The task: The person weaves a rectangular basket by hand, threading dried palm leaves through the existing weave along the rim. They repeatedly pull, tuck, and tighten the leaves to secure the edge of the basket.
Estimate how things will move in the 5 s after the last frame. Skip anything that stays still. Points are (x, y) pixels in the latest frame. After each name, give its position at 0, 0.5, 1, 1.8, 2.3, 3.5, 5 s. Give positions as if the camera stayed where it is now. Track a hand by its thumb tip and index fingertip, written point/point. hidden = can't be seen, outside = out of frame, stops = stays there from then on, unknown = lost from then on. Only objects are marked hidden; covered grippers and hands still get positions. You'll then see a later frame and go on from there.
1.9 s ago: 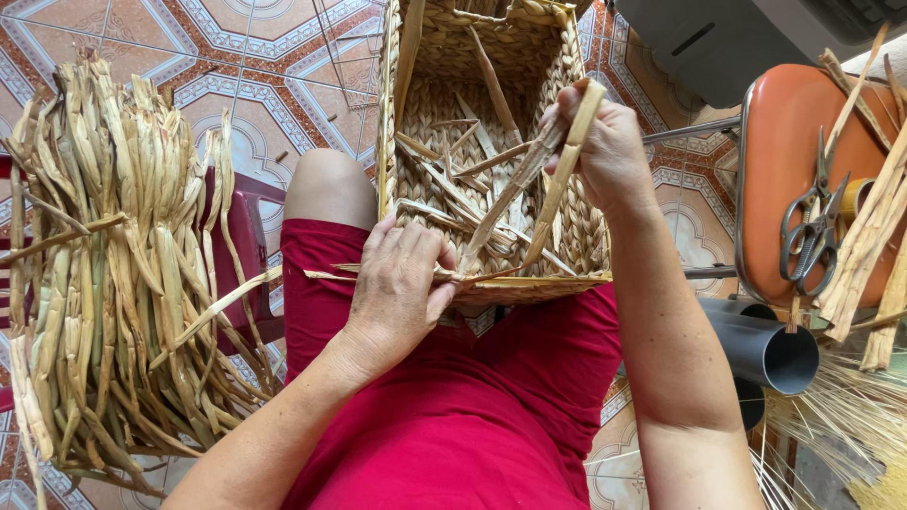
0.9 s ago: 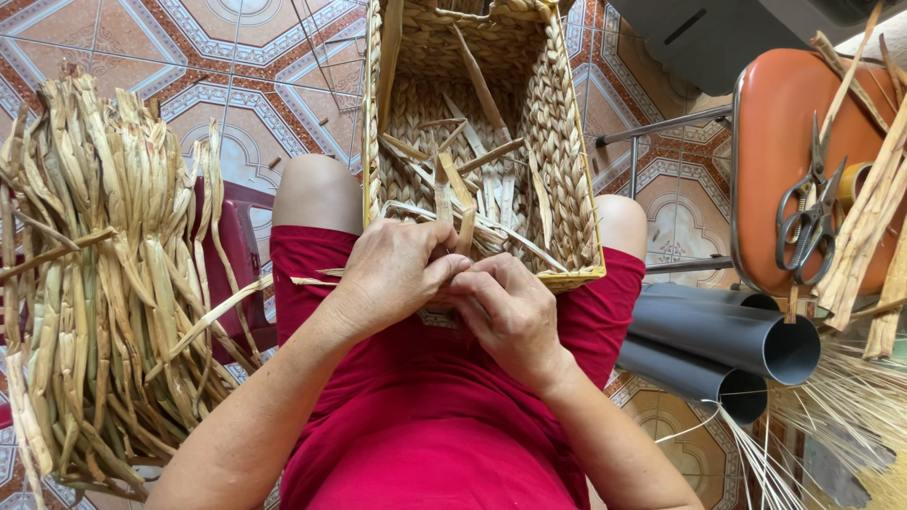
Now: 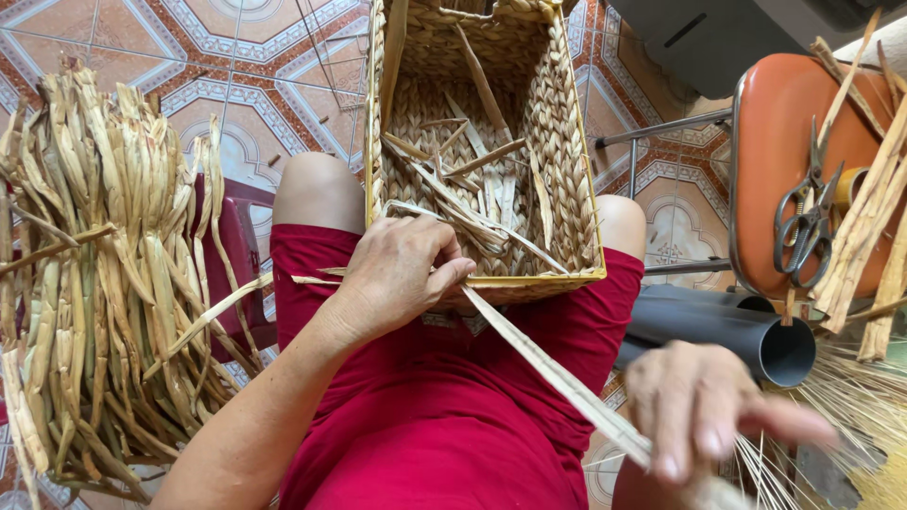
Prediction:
dried palm leaf strip: (609, 422) (662, 347) (669, 205) (579, 160) (555, 243) (611, 118) (624, 128)
left hand: (471, 268)/(447, 266) (461, 288)/(461, 269) (462, 298)/(474, 268) (482, 265)/(467, 263) (472, 292)/(475, 274) (492, 291)/(505, 262) (494, 282)/(512, 262)
right hand: (783, 435)/(717, 449) (569, 309)/(539, 302) (582, 212)/(569, 208) (483, 313)/(499, 256) (523, 342)/(521, 325) (701, 124)/(628, 104) (681, 135)/(620, 128)

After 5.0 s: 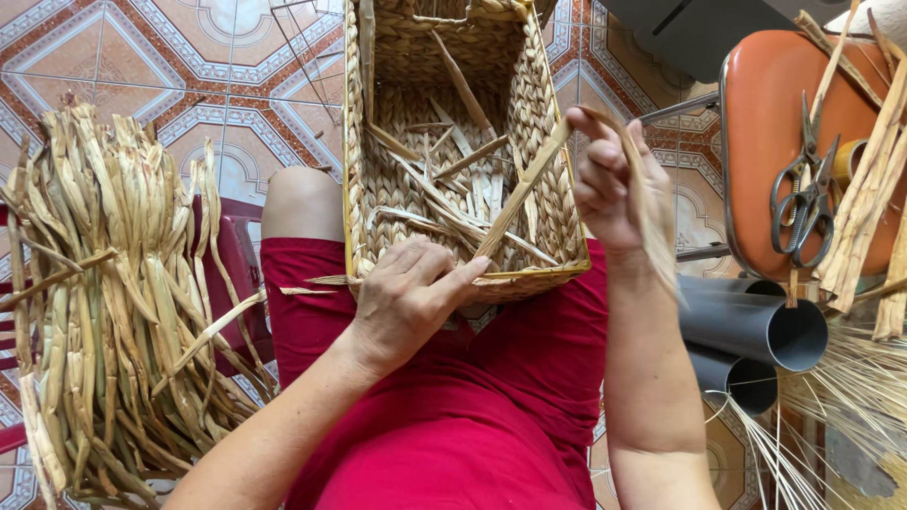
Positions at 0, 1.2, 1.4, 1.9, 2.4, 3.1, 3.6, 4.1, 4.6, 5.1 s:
dried palm leaf strip: (588, 116) (670, 240) (597, 150) (459, 197) (512, 305) (618, 377) (588, 330) (552, 217) (478, 198) (483, 214)
left hand: (469, 281)/(484, 260) (461, 280)/(464, 275) (465, 283)/(494, 258) (496, 277)/(489, 272) (474, 286)/(482, 271) (489, 283)/(489, 271) (494, 284)/(499, 260) (484, 280)/(508, 245) (501, 274)/(485, 281) (489, 283)/(492, 285)
right hand: (646, 118)/(584, 116) (708, 257)/(663, 254) (636, 154)/(592, 145) (525, 303)/(515, 286) (549, 333)/(542, 340) (691, 427)/(626, 392) (534, 311)/(535, 294) (524, 184)/(535, 181) (549, 275)/(533, 276) (503, 315)/(499, 309)

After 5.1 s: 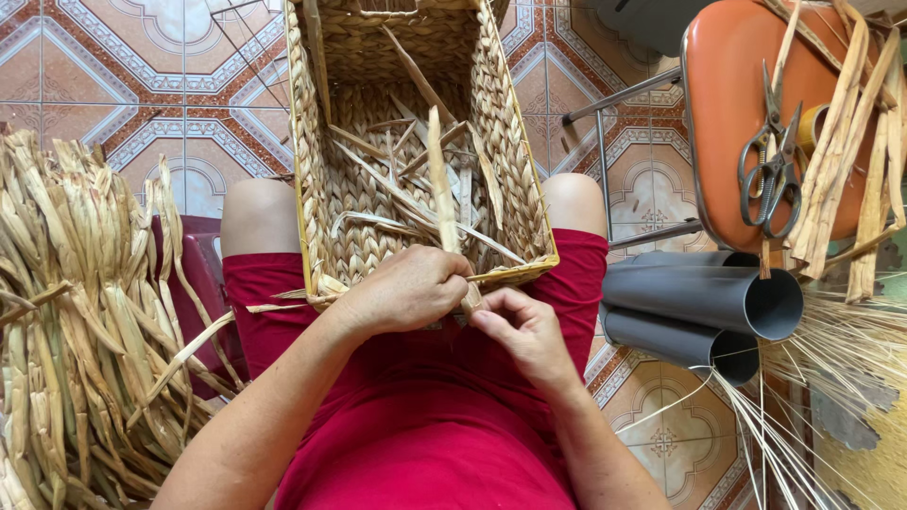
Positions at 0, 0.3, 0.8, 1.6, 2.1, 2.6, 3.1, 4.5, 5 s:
rectangular woven basket: (414, 153) (411, 155) (409, 154) (410, 152) (412, 151) (414, 150) (411, 151) (394, 153) (392, 157)
dried palm leaf strip: (446, 213) (468, 285) (600, 274) (443, 239) (497, 311) (586, 246) (452, 189) (609, 184) (558, 108)
left hand: (458, 282)/(464, 283) (461, 291)/(473, 274) (461, 275)/(464, 266) (482, 273)/(481, 252) (472, 280)/(465, 269) (468, 276)/(498, 243) (469, 265)/(473, 260) (469, 307)/(466, 289) (478, 264)/(459, 268)
right hand: (478, 312)/(474, 307) (502, 334)/(503, 328) (633, 275)/(566, 255) (497, 308)/(493, 284) (530, 324)/(522, 322) (590, 218)/(541, 202) (576, 226)/(541, 222) (592, 212)/(585, 179) (566, 104)/(592, 49)

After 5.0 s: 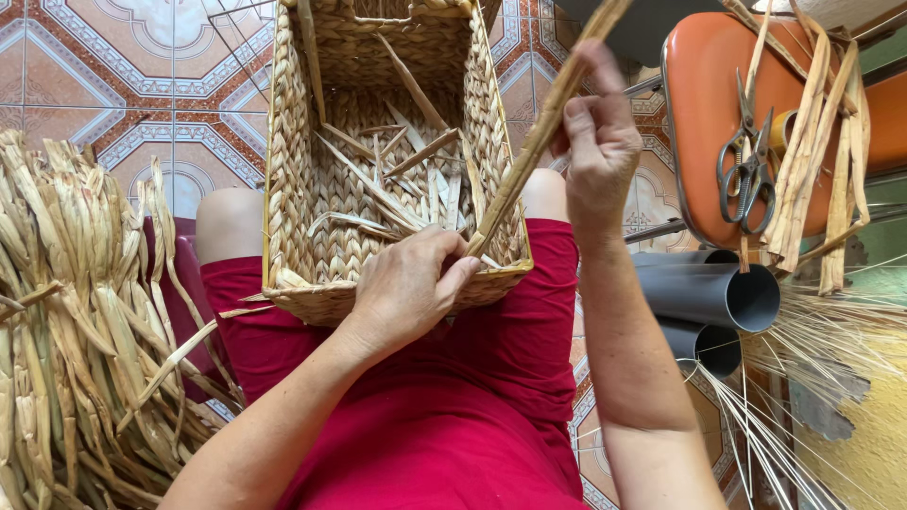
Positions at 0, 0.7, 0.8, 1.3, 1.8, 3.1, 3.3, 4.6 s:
dried palm leaf strip: (553, 111) (531, 147) (525, 149) (469, 186) (480, 226) (565, 387) (616, 192) (527, 154)
left hand: (474, 262)/(455, 266) (478, 290)/(472, 260) (478, 287)/(469, 259) (465, 276)/(468, 260) (468, 258)/(454, 253) (476, 279)/(473, 270) (488, 291)/(473, 273) (497, 282)/(478, 268)
right hand: (561, 107)/(586, 55) (536, 135)/(514, 146) (521, 144)/(503, 160) (467, 192)/(459, 201) (488, 311)/(481, 305) (538, 360)/(531, 345) (562, 202)/(552, 199) (533, 133)/(518, 160)

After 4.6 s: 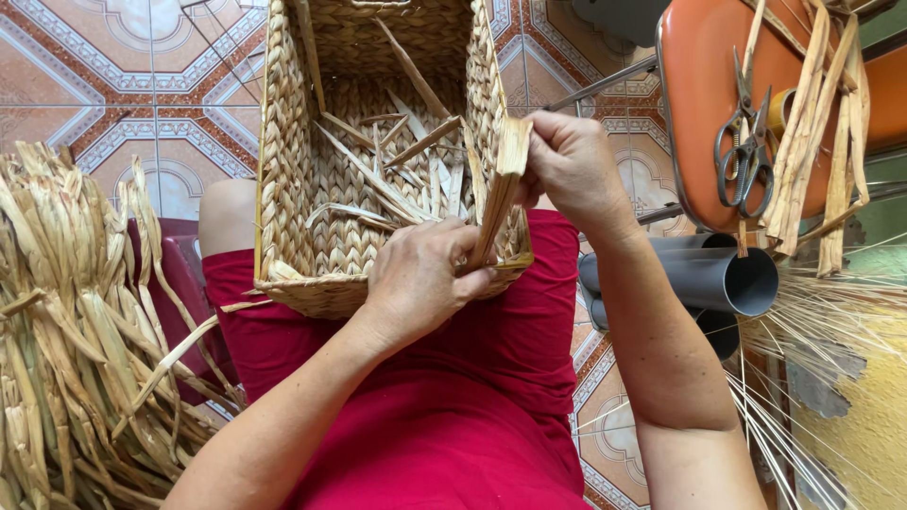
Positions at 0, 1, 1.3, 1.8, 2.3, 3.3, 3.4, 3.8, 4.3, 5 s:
dried palm leaf strip: (513, 142) (468, 202) (487, 259) (526, 380) (538, 392) (509, 122) (507, 135) (484, 173) (487, 223) (494, 231)
left hand: (489, 274)/(468, 261) (463, 248)/(460, 253) (473, 246)/(464, 253) (477, 247)/(462, 254) (470, 274)/(475, 262) (480, 271)/(461, 259) (487, 274)/(466, 263) (479, 277)/(462, 242) (477, 261)/(473, 252) (489, 248)/(472, 253)
right hand: (518, 120)/(505, 149) (527, 239)/(513, 210) (506, 310)/(500, 308) (497, 308)/(485, 296) (510, 377)/(505, 358) (527, 101)/(529, 88) (518, 126)/(512, 122) (496, 161)/(485, 163) (517, 221)/(508, 196) (495, 291)/(495, 279)

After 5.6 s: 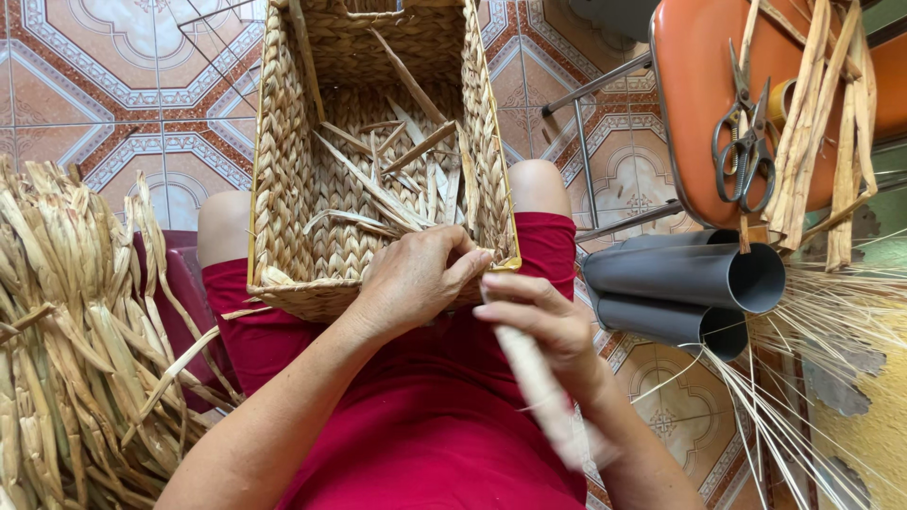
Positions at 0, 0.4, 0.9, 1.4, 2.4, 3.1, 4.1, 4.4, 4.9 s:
dried palm leaf strip: (531, 368) (634, 346) (513, 121) (527, 165) (502, 181) (502, 243) (634, 315) (619, 239) (549, 168)
left hand: (488, 254)/(466, 262) (488, 300)/(496, 270) (484, 263)/(475, 269) (498, 280)/(480, 270) (501, 281)/(475, 259) (495, 256)/(484, 257) (501, 288)/(502, 267) (498, 273)/(501, 268) (501, 276)/(489, 264)
right hand: (505, 324)/(491, 311) (599, 336)/(582, 326) (513, 152)/(567, 73) (542, 150)/(529, 151) (509, 176)/(494, 173) (520, 295)/(510, 272) (629, 317)/(608, 304) (605, 229)/(595, 221) (544, 152)/(545, 123)

